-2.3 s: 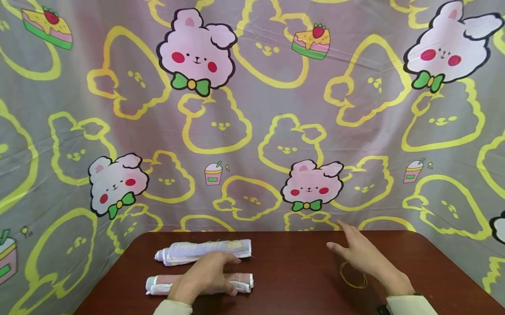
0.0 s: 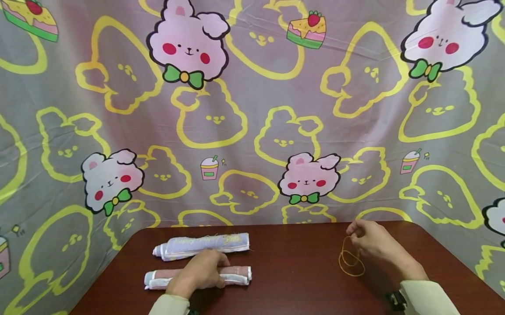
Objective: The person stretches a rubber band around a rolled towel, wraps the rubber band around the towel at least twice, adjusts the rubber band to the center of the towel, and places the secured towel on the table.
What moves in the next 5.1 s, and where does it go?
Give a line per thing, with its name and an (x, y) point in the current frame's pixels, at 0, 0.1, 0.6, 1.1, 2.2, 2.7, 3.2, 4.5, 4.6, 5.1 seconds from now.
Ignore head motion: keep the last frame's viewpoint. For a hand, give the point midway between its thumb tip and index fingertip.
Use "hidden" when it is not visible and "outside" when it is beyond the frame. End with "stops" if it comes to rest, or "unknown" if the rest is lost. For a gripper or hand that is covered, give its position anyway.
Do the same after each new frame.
pink rolled towel: (198, 277) (198, 278) (214, 268) (223, 266) (238, 271) (239, 271) (233, 267) (234, 259) (234, 259) (229, 255)
yellow rubber band: (350, 250) (352, 244) (330, 236) (306, 248) (289, 245) (279, 251) (280, 243) (269, 236) (269, 236) (261, 240)
left hand: (225, 279) (225, 279) (240, 266) (250, 257) (273, 261) (276, 257) (268, 250) (254, 227) (254, 227) (246, 218)
right hand: (351, 238) (349, 236) (334, 229) (308, 235) (287, 236) (276, 244) (281, 242) (275, 241) (275, 241) (268, 264)

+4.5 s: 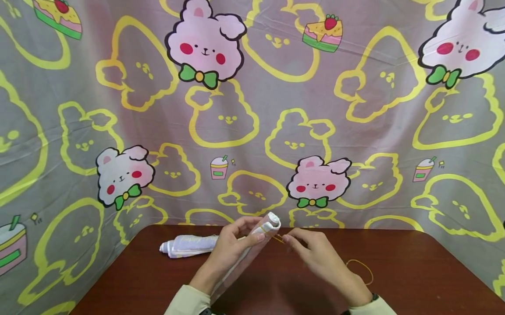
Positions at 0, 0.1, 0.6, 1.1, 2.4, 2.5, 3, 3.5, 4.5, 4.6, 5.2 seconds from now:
yellow rubber band: (278, 237) (278, 238) (270, 241) (258, 253) (271, 236) (272, 236) (270, 236) (282, 234) (274, 244) (272, 238) (270, 248)
left hand: (263, 229) (263, 228) (255, 219) (251, 221) (255, 222) (255, 222) (256, 223) (266, 232) (273, 246) (270, 239) (264, 230)
right hand: (283, 243) (283, 243) (276, 266) (251, 278) (270, 241) (270, 242) (270, 242) (275, 236) (284, 233) (282, 236) (271, 281)

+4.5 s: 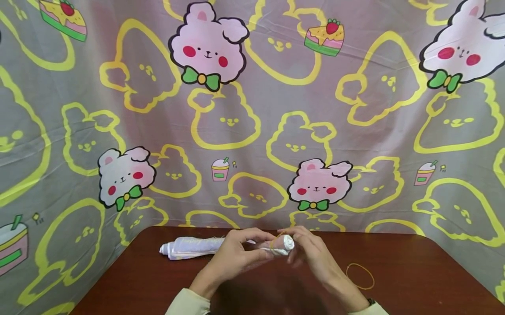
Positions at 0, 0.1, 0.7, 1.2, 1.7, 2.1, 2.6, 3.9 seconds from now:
pink rolled towel: (245, 262) (244, 261) (244, 261) (241, 264) (239, 261) (244, 258) (244, 256) (235, 255)
yellow rubber band: (275, 246) (273, 240) (270, 250) (268, 251) (269, 241) (277, 232) (276, 236) (278, 248)
left hand: (274, 248) (271, 241) (265, 232) (259, 228) (257, 224) (268, 227) (273, 238) (277, 255)
right hand: (285, 236) (283, 239) (271, 283) (260, 262) (266, 240) (273, 241) (276, 236) (276, 243)

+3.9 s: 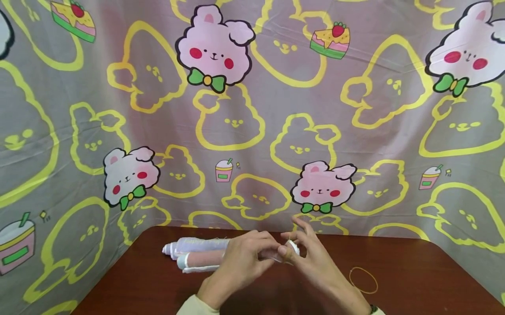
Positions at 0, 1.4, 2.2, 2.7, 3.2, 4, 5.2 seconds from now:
pink rolled towel: (238, 256) (253, 271) (280, 274) (280, 277) (279, 279) (276, 280) (277, 267)
yellow rubber band: (282, 250) (274, 231) (276, 240) (276, 243) (276, 247) (276, 260) (278, 238)
left hand: (280, 257) (271, 230) (273, 233) (274, 239) (275, 243) (274, 243) (278, 219)
right hand: (279, 245) (281, 243) (282, 245) (278, 246) (279, 252) (279, 273) (278, 248)

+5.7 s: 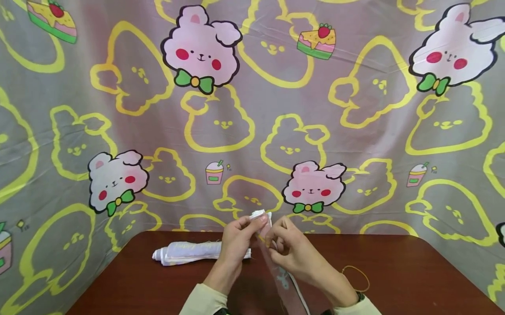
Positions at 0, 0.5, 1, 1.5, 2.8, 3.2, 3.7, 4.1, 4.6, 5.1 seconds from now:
pink rolled towel: (279, 269) (276, 265) (271, 267) (274, 265) (269, 263) (265, 265) (268, 262) stops
yellow rubber band: (264, 240) (270, 232) (263, 236) (270, 230) (267, 231) (265, 233) (263, 237) (269, 231) (265, 236) (267, 232)
right hand: (269, 250) (272, 240) (263, 245) (271, 238) (269, 241) (263, 244) (266, 244) (272, 237) (265, 243) (272, 238)

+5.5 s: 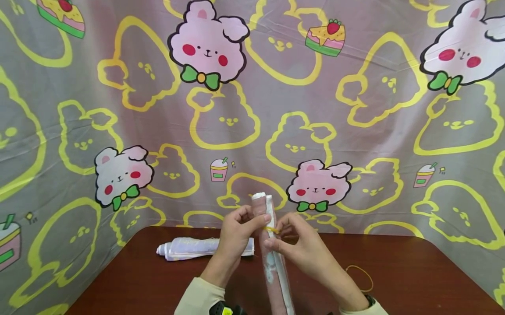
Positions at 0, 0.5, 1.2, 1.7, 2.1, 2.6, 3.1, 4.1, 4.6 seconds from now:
yellow rubber band: (271, 229) (265, 238) (271, 230) (267, 237) (271, 232) (266, 240) (271, 234) (275, 234) (269, 235)
right hand: (272, 237) (270, 243) (268, 240) (269, 244) (272, 240) (267, 248) (271, 245) (272, 239) (267, 245)

